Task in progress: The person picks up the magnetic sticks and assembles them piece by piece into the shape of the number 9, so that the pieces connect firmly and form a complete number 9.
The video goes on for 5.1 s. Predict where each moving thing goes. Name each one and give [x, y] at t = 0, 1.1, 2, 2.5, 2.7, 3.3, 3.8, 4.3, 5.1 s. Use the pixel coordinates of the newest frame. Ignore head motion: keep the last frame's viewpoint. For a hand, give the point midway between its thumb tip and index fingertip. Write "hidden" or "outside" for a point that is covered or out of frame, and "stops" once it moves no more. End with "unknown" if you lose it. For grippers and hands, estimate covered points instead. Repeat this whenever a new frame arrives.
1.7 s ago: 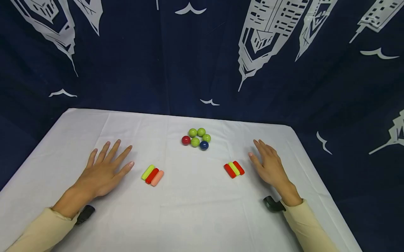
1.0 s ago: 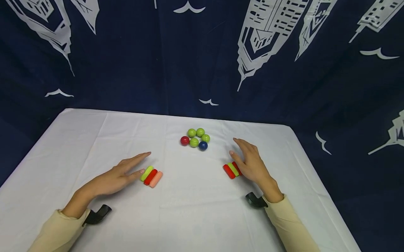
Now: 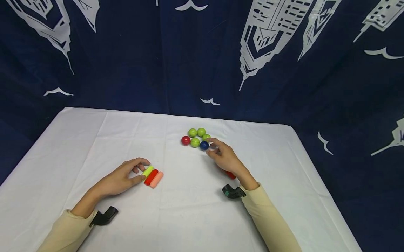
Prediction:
yellow magnetic stick: [147, 172] [144, 171] [144, 169] [160, 163] [168, 162] [194, 161] [195, 164] stops
blue magnetic ball: [204, 146] [203, 148] [208, 162] [208, 163] [208, 163] [208, 164] stops
left hand: [151, 172] [148, 172] [149, 170] [165, 165] [173, 162] [198, 162] [200, 164] stops
right hand: [210, 146] [206, 150] [209, 160] [210, 164] [210, 164] [211, 165] stops

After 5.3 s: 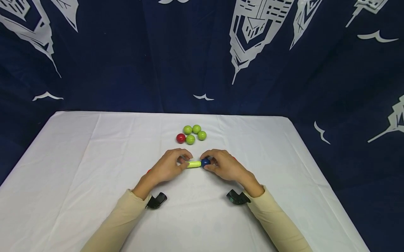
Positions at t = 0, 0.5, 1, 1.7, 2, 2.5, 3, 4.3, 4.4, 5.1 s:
red magnetic ball: [181, 139] [181, 139] [181, 138] [180, 139] [180, 143] [178, 147] [177, 160] stops
left hand: [194, 162] [187, 144] [185, 136] [186, 139] [185, 144] [186, 149] [183, 160] [186, 162] [185, 162] [176, 160]

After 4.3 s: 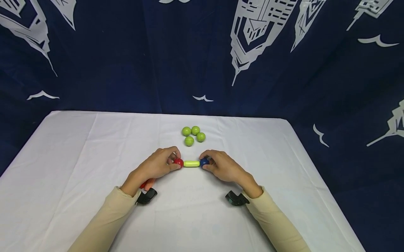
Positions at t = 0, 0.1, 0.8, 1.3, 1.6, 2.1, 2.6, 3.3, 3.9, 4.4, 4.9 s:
red magnetic stick: [143, 184] [143, 184] [143, 184] [143, 184] [143, 184] [147, 179] [147, 180] [146, 172] [152, 165] [159, 164] [166, 165]
left hand: [185, 164] [184, 164] [174, 162] [152, 169] [153, 174] [153, 177] [152, 177] [152, 169] [159, 161] [166, 159] [174, 161]

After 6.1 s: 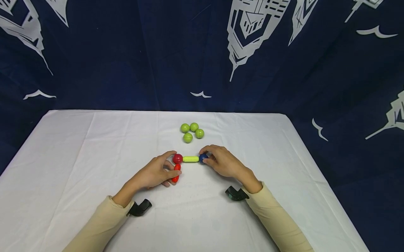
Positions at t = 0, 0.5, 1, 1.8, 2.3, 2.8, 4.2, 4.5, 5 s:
green magnetic ball: [199, 134] [199, 134] [199, 134] [199, 134] [199, 134] [199, 134] [206, 145] [202, 155] [193, 171]
right hand: [206, 158] [205, 158] [206, 156] [206, 154] [205, 138] [204, 136] [206, 147] [203, 156] [194, 174]

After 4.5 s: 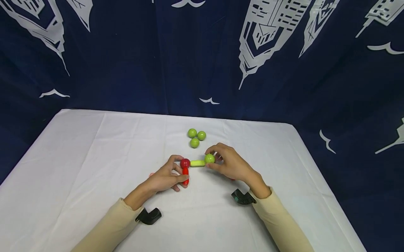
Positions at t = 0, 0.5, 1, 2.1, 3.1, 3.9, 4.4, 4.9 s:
green magnetic ball: [210, 160] [200, 176] [193, 185] [187, 189] [187, 189] [187, 185] stops
left hand: [190, 167] [191, 167] [191, 166] [191, 166] [193, 170] [196, 179] stops
right hand: [210, 161] [200, 179] [194, 188] [190, 189] [239, 164] [244, 165] stops

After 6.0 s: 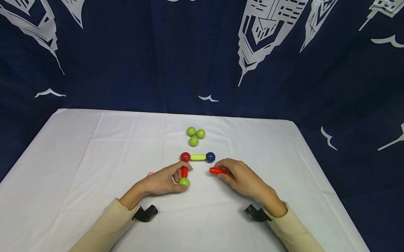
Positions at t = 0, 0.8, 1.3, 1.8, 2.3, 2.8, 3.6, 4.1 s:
red magnetic stick: [218, 172] [205, 180] [200, 182] stops
right hand: [220, 173] [206, 182] [202, 184] [202, 184] [205, 169] [202, 142] [196, 145] [199, 144]

